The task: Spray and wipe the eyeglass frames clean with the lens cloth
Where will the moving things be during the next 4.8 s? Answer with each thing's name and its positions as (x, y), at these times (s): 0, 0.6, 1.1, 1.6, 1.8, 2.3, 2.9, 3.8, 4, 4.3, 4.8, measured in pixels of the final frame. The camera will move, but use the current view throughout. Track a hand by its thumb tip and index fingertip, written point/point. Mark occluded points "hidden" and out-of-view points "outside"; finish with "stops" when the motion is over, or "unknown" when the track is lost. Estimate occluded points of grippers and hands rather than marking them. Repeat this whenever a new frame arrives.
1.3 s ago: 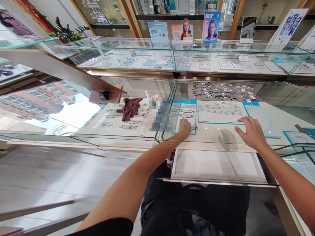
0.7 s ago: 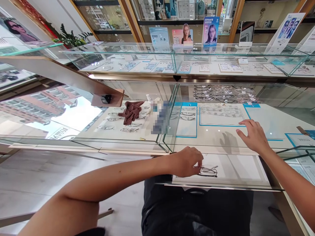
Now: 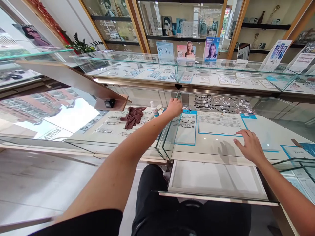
thin dark-framed eyeglasses: (178, 97) (179, 99) (185, 108) stops
bunch of dark eyeglass frames: (187, 122) (187, 122) (187, 122) (187, 122) (187, 122) (187, 122) (190, 123) (198, 126) (200, 129) (206, 155) (213, 150)
left hand: (182, 109)/(181, 107) (184, 108)/(184, 103) (199, 178)/(196, 179) (198, 141)/(198, 131) (196, 133)/(197, 124) (187, 124)/(185, 121) (189, 126)/(187, 122) (195, 127)/(193, 126) (197, 131)/(195, 130) (199, 158)/(200, 156) (198, 150)/(199, 148)
right hand: (235, 138)/(235, 134) (235, 138)/(235, 135) (235, 139)/(235, 135) (235, 139)/(235, 134) (235, 139)/(235, 135) (235, 142)/(235, 138) (237, 144)/(237, 139) (232, 141)/(233, 137) (232, 139)/(233, 136) (233, 138)/(232, 134) (234, 138)/(234, 134)

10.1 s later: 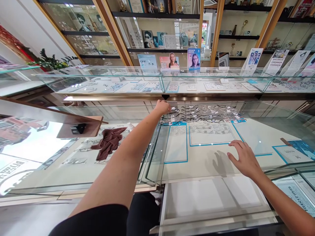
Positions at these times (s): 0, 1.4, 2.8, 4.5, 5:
left hand: (172, 111)/(169, 111) (172, 113)/(172, 113) (170, 120)/(170, 120) unknown
right hand: (229, 151)/(228, 146) (229, 150)/(228, 145) (229, 148)/(228, 144) (236, 149)/(237, 139) (239, 162)/(239, 146)

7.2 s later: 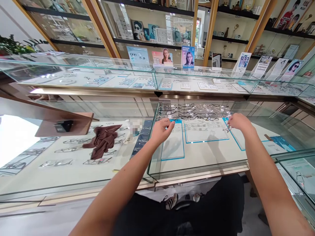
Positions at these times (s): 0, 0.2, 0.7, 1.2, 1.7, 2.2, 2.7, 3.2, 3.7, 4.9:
clear pink round eyeglasses: hidden (204, 125) (182, 124) (182, 124) (187, 124) (190, 121) (188, 125) (196, 115) (217, 103) (190, 109)
small white spray bottle: (131, 128) (131, 128) (131, 128) (131, 128) (131, 128) (131, 128) (131, 128) (131, 128) (132, 127) (167, 116)
left hand: (174, 121)/(169, 131) (177, 122)/(177, 129) (183, 127)/(181, 128) (183, 127)/(179, 127) (177, 123)/(176, 124) (167, 119)/(166, 116) (183, 129)/(186, 128) (179, 124)/(178, 119) (139, 130)/(133, 121) (167, 107)/(172, 115)

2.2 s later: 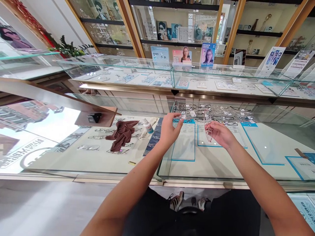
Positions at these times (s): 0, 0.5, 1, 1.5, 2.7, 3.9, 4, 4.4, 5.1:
clear pink round eyeglasses: (207, 126) (204, 129) (216, 119) (242, 107) (209, 112) (202, 117) stops
small white spray bottle: (148, 126) (148, 126) (148, 126) (149, 124) (182, 117) (187, 124) (188, 126) (177, 113) (143, 111)
left hand: (182, 119)/(181, 116) (197, 132)/(200, 131) (193, 126)/(193, 121) (155, 128)/(150, 118) (183, 107)/(187, 116) (189, 118)/(187, 129) (194, 122)/(188, 131) (180, 112)/(180, 117) (149, 114)/(148, 112)
right hand: (209, 125)/(211, 127) (207, 126)/(207, 128) (218, 118)/(219, 119) (243, 107)/(242, 108) (210, 114)/(211, 116) (201, 119)/(202, 121) (202, 117)/(203, 119) stops

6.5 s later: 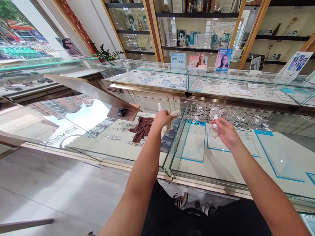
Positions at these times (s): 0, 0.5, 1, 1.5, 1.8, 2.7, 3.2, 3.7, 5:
clear pink round eyeglasses: (214, 121) (217, 119) (217, 119) (215, 119) (215, 119) (214, 116) (231, 73) (224, 81) (224, 80)
beige lens cloth: (170, 121) (204, 125) (211, 130) (211, 133) (211, 133) (214, 131) (229, 98) (222, 99) (221, 103)
left hand: (175, 117)/(171, 117) (198, 117)/(193, 119) (205, 131)/(201, 128) (210, 128)/(205, 125) (211, 128)/(208, 124) (217, 130)/(213, 128) (230, 82)/(230, 88) (228, 93)/(223, 92) (225, 87)/(220, 100)
right hand: (215, 121)/(217, 124) (218, 120)/(218, 122) (219, 119)/(217, 122) (216, 120)/(215, 123) (216, 120)/(214, 123) (216, 117)/(214, 118) (232, 70)/(228, 82) (226, 81)/(221, 90) (226, 82)/(223, 89)

